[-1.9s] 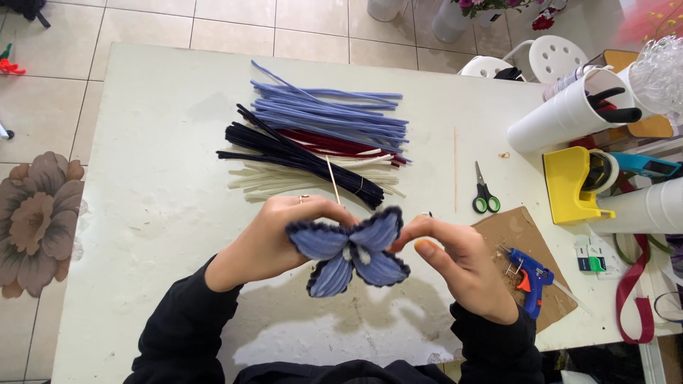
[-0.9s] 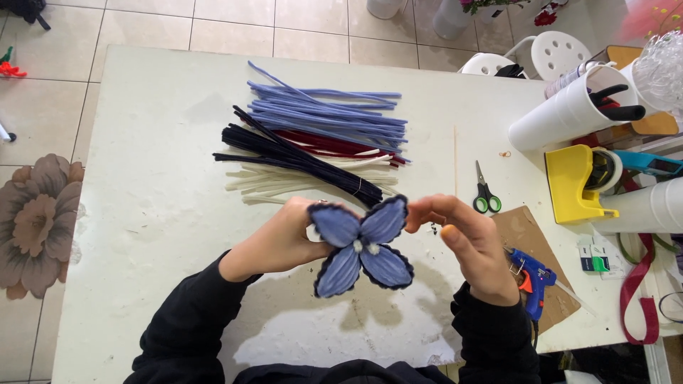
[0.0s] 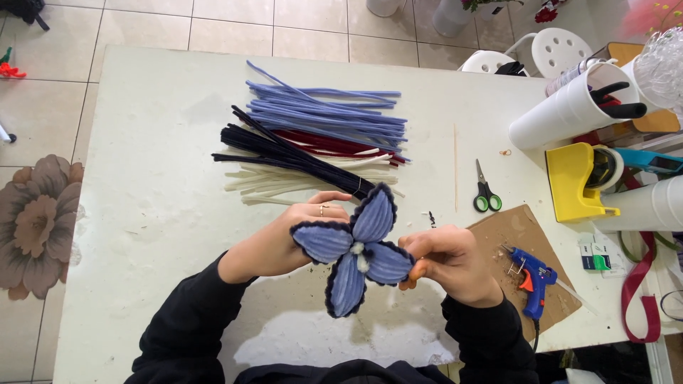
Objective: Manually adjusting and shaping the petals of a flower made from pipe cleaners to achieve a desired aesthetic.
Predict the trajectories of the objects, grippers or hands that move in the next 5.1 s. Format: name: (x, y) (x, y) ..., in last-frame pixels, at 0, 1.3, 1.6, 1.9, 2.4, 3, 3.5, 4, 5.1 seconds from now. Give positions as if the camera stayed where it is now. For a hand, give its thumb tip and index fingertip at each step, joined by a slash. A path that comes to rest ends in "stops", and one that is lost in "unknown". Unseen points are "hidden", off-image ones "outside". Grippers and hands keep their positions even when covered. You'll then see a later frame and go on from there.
blue pipe cleaner flower on a wooden stick: (357, 251) (352, 253) (351, 252) (354, 244) (354, 214) (354, 217) (354, 221) (345, 212) (336, 211)
left hand: (340, 241)/(349, 243) (322, 245)/(356, 237) (321, 242)/(357, 233) (331, 243)/(362, 223) (335, 220)/(348, 199) (336, 222)/(347, 207) (334, 223)/(345, 222) (332, 219)/(332, 207) (331, 218)/(331, 195)
right hand: (405, 271)/(402, 274) (400, 284)/(399, 288) (409, 277)/(405, 285) (408, 239)/(389, 232) (391, 293)/(368, 268) (382, 269)/(379, 267) (382, 276)/(384, 277) (376, 275)/(387, 242) (385, 252)/(406, 238)

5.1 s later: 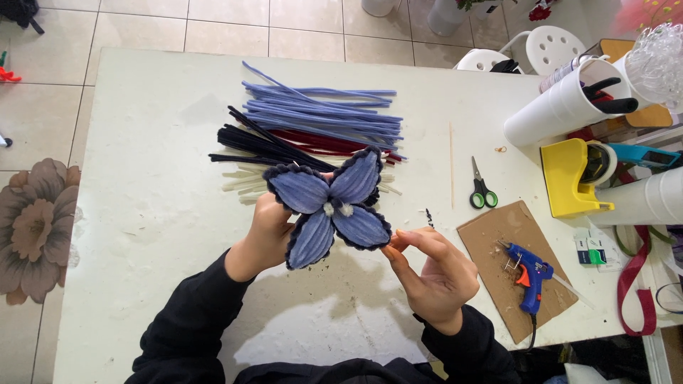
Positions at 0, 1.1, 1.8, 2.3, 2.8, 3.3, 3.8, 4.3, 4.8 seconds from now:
blue pipe cleaner flower on a wooden stick: (333, 209) (351, 226) (366, 203) (356, 227) (349, 233) (348, 227) (357, 235) (366, 221) (348, 178)
left hand: (328, 216)/(328, 193) (335, 228)/(343, 208) (351, 240)/(354, 206) (340, 246)/(349, 230) (340, 235)/(341, 219) (342, 234)/(338, 221) (359, 248)/(352, 233) (350, 230)/(366, 220) (351, 201)/(354, 198)
right hand: (382, 249)/(402, 235) (432, 215)/(437, 190) (353, 238)/(356, 239) (358, 247)/(361, 230) (380, 284)/(392, 236) (371, 268)/(392, 243) (359, 249)/(364, 236) (367, 236)/(367, 241) (351, 232)/(348, 223)

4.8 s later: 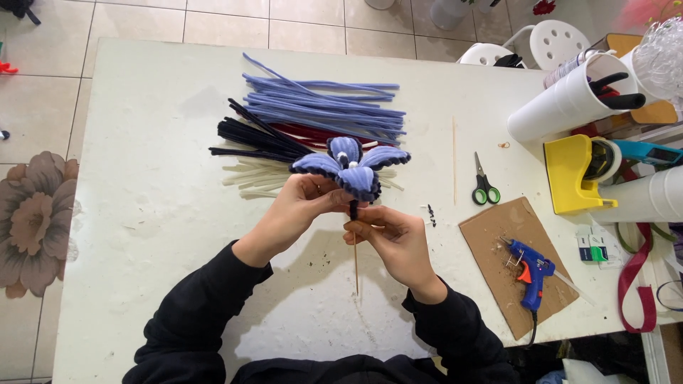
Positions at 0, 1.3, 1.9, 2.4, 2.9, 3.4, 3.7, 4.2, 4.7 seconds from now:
blue pipe cleaner flower on a wooden stick: (351, 171) (358, 162) (357, 161) (356, 155) (360, 157) (360, 158) (361, 159) (362, 160) (356, 160)
left hand: (355, 195)/(358, 192) (358, 194)/(365, 177) (358, 193)/(363, 178) (350, 182)/(366, 174) (356, 188)/(373, 181) (355, 189)/(370, 184) stops

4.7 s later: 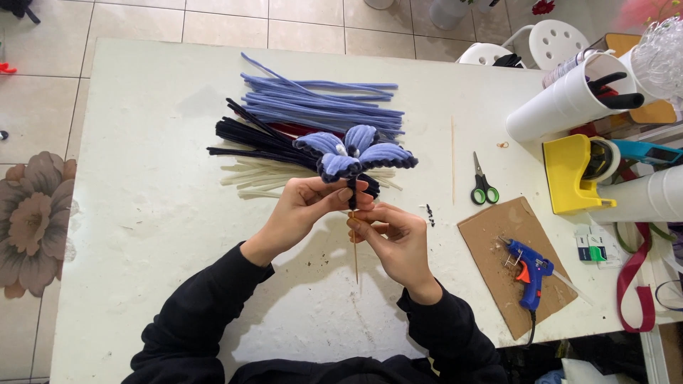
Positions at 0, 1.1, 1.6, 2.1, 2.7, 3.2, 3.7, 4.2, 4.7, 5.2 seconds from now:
left hand: (352, 192)/(365, 186) (352, 193)/(362, 178) (359, 197)/(362, 181) (360, 203)/(357, 181) (363, 210)/(359, 189) (350, 199)/(351, 181) (354, 202)/(356, 185) (357, 206)/(358, 187) stops
right hand: (349, 223)/(348, 215) (357, 217)/(356, 208) (355, 217)/(353, 211) (357, 208)/(352, 202) (450, 179)/(437, 203) (404, 194)/(402, 193) (401, 196)/(394, 193) (394, 209)/(391, 202) (397, 210)/(394, 206) (374, 213)/(376, 213)

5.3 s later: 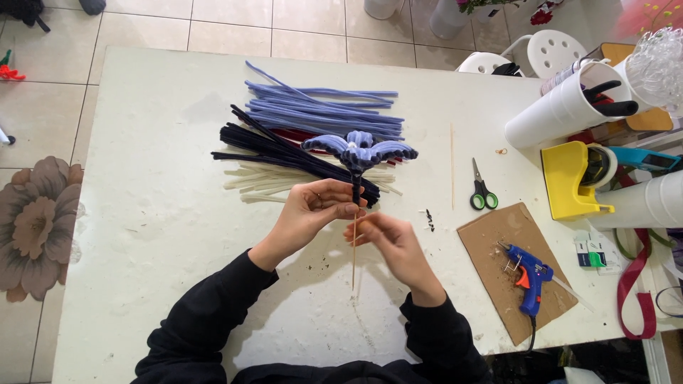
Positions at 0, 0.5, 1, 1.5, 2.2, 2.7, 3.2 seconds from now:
blue pipe cleaner flower on a wooden stick: (357, 157) (361, 158) (364, 158) (367, 157) (364, 147) stops
left hand: (358, 209)/(360, 191) (359, 210)/(359, 192) (360, 208)/(357, 187) (366, 206)/(364, 185) (363, 202)/(363, 187) (364, 197)/(365, 189) (368, 190)/(361, 188)
right hand: (364, 222)/(353, 228) (349, 229)/(351, 223) (350, 221)/(353, 215) (352, 216)/(361, 214) (354, 220)/(351, 213) (358, 216)/(358, 211) (360, 206)/(362, 206)

